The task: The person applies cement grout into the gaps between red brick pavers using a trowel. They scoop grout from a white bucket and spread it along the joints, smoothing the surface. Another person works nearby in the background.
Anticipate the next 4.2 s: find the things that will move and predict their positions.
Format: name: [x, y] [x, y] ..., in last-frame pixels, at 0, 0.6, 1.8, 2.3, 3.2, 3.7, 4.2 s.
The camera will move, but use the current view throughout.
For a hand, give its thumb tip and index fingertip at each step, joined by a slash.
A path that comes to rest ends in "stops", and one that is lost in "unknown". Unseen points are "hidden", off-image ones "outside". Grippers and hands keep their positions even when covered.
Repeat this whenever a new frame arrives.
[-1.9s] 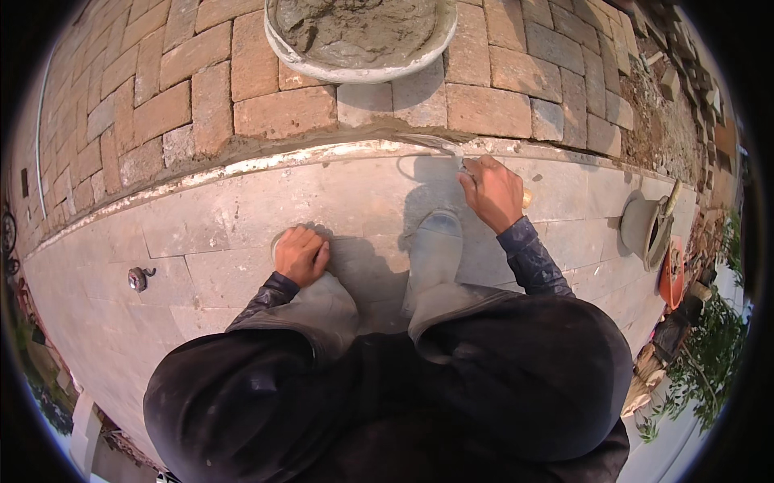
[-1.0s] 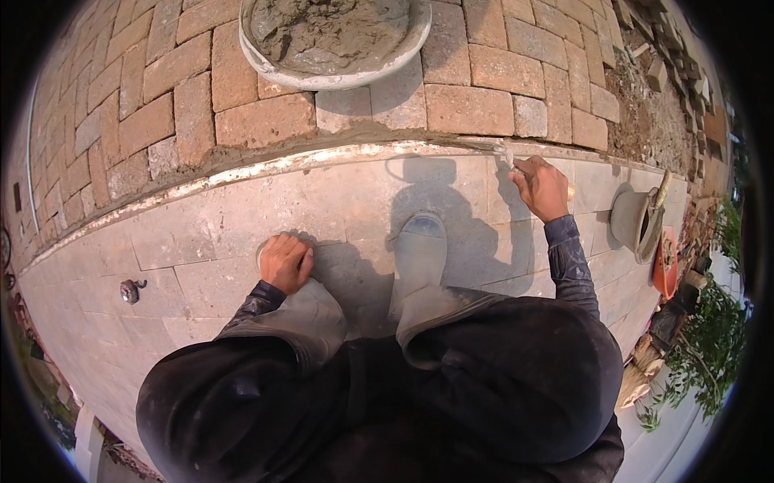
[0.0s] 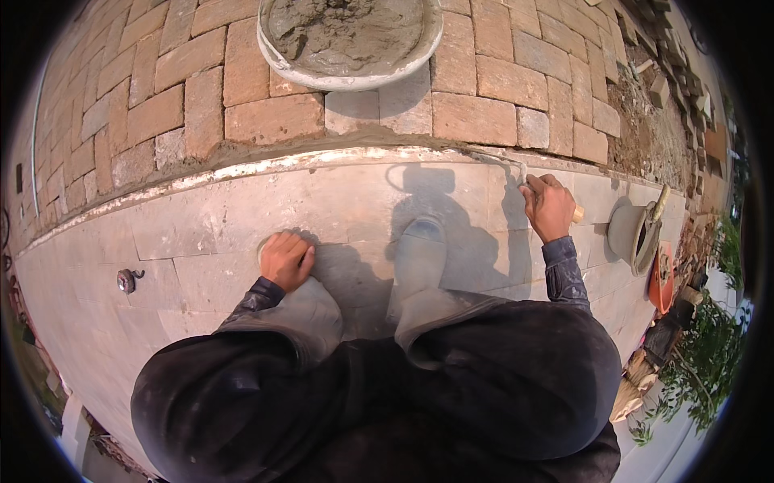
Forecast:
metal trowel with wooden handle: [509, 164] [498, 158] [460, 150] [497, 154] [521, 164] [522, 160] [450, 144]
right hand: [525, 189]/[530, 180] [518, 186]/[523, 176] [457, 189]/[467, 189] [507, 188]/[515, 184] [536, 186]/[542, 176] [535, 180]/[541, 172] [473, 168]/[479, 159]

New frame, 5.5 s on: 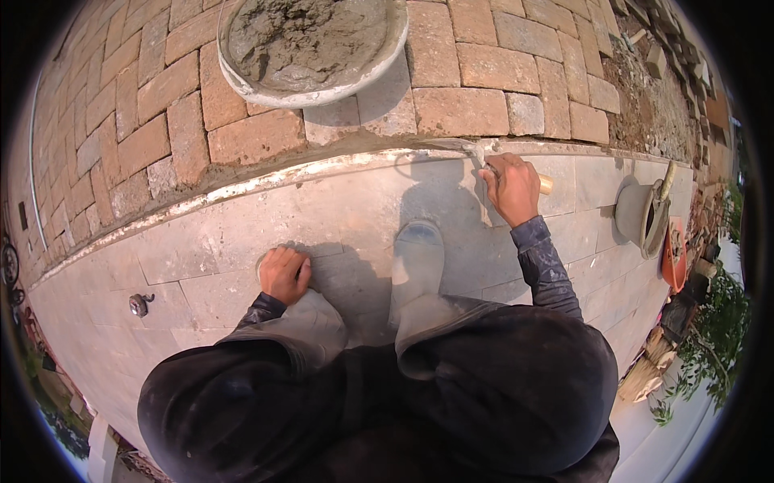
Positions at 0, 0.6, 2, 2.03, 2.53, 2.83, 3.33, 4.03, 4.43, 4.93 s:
metal trowel with wooden handle: [466, 150] [488, 160] [506, 162] [508, 162] [530, 158] [510, 152] stops
left hand: [307, 262]/[305, 261] [308, 260]/[304, 261] [305, 258]/[302, 259] [306, 258]/[302, 259] [312, 256]/[311, 256] [324, 253]/[323, 251] [363, 248]/[362, 245] [372, 259]/[370, 255] [367, 250]/[365, 248] [367, 247]/[363, 246]
right hand: [489, 172]/[493, 162] [510, 184]/[515, 173] [521, 187]/[527, 179] [523, 186]/[529, 178] [544, 184]/[549, 179] [524, 175]/[529, 171] stops

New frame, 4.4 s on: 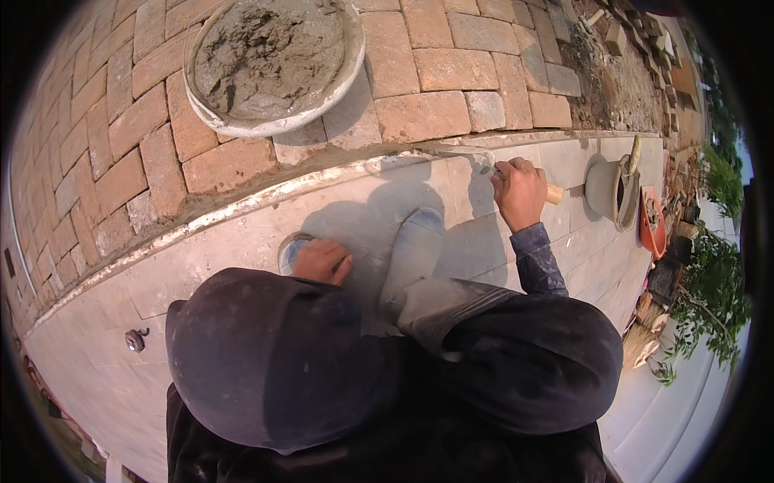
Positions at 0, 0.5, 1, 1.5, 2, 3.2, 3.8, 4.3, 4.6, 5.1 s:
metal trowel with wooden handle: [478, 157] [476, 153] [473, 128] [499, 127] [503, 141] [450, 149] [444, 156] [417, 157] [407, 156] [364, 148]
right hand: [495, 178]/[498, 168] [495, 171]/[499, 163] [490, 140]/[492, 134] [518, 140]/[521, 132] [517, 161]/[520, 153] [467, 166]/[471, 156] [460, 182]/[462, 198] [433, 185]/[437, 197] [423, 182]/[428, 190] [380, 174]/[391, 182]

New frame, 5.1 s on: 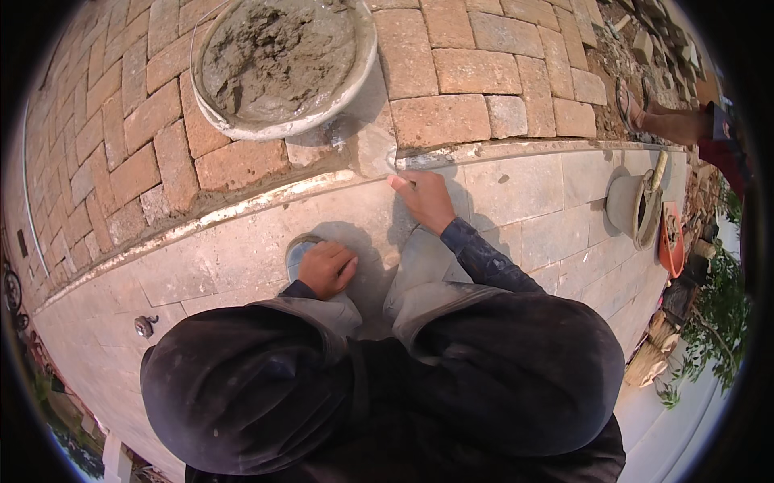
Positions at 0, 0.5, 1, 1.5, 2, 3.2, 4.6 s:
metal trowel with wooden handle: [376, 151] [451, 150] [506, 152] [528, 144] [497, 154] [449, 153] [321, 26]
right hand: [392, 179]/[404, 187] [472, 185]/[478, 180] [523, 180]/[533, 173] [541, 161]/[546, 152] [520, 180]/[529, 172] [471, 170]/[478, 161] [364, 49]/[377, 40]

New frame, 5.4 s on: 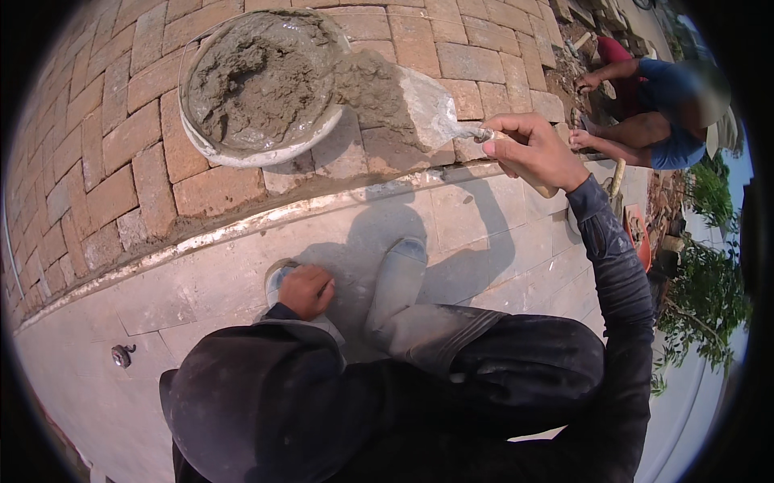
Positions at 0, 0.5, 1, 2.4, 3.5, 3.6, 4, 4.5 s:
metal trowel with wooden handle: [432, 116] [504, 174] [517, 180] [516, 171] [510, 169] [498, 170] [495, 176] [501, 170]
right hand: [485, 149]/[483, 148] [531, 202]/[531, 189] [536, 206]/[540, 194] [536, 197]/[536, 187] [535, 190]/[530, 187] [526, 188]/[520, 187] [522, 195]/[513, 189] [527, 189]/[520, 185]

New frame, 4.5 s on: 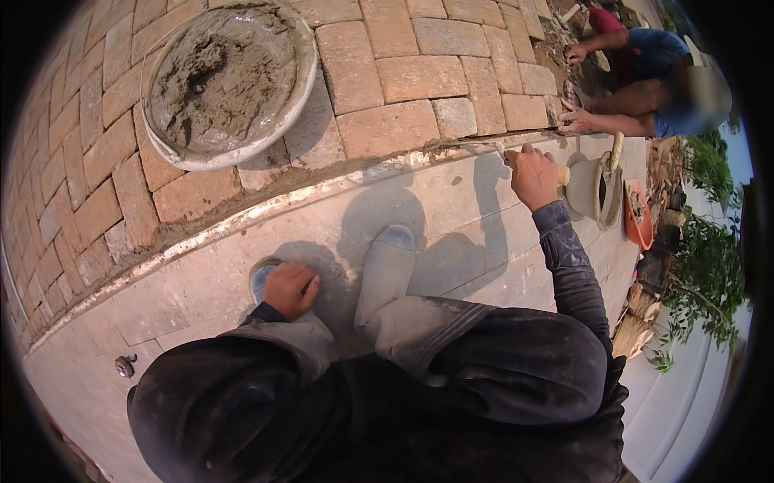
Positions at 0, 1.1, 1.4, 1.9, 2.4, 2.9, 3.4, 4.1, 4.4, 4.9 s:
metal trowel with wooden handle: [491, 146] [497, 145] [504, 144] [490, 152] [471, 161] [472, 157] [465, 157] [488, 153] [483, 151] [493, 147]
right hand: [521, 165]/[513, 161] [523, 167]/[517, 165] [533, 165]/[527, 164] [513, 177]/[510, 170] [492, 191]/[489, 179] [497, 183]/[491, 168] [492, 184]/[487, 167] [513, 180]/[509, 163] [511, 177]/[506, 164] [522, 170]/[515, 159]

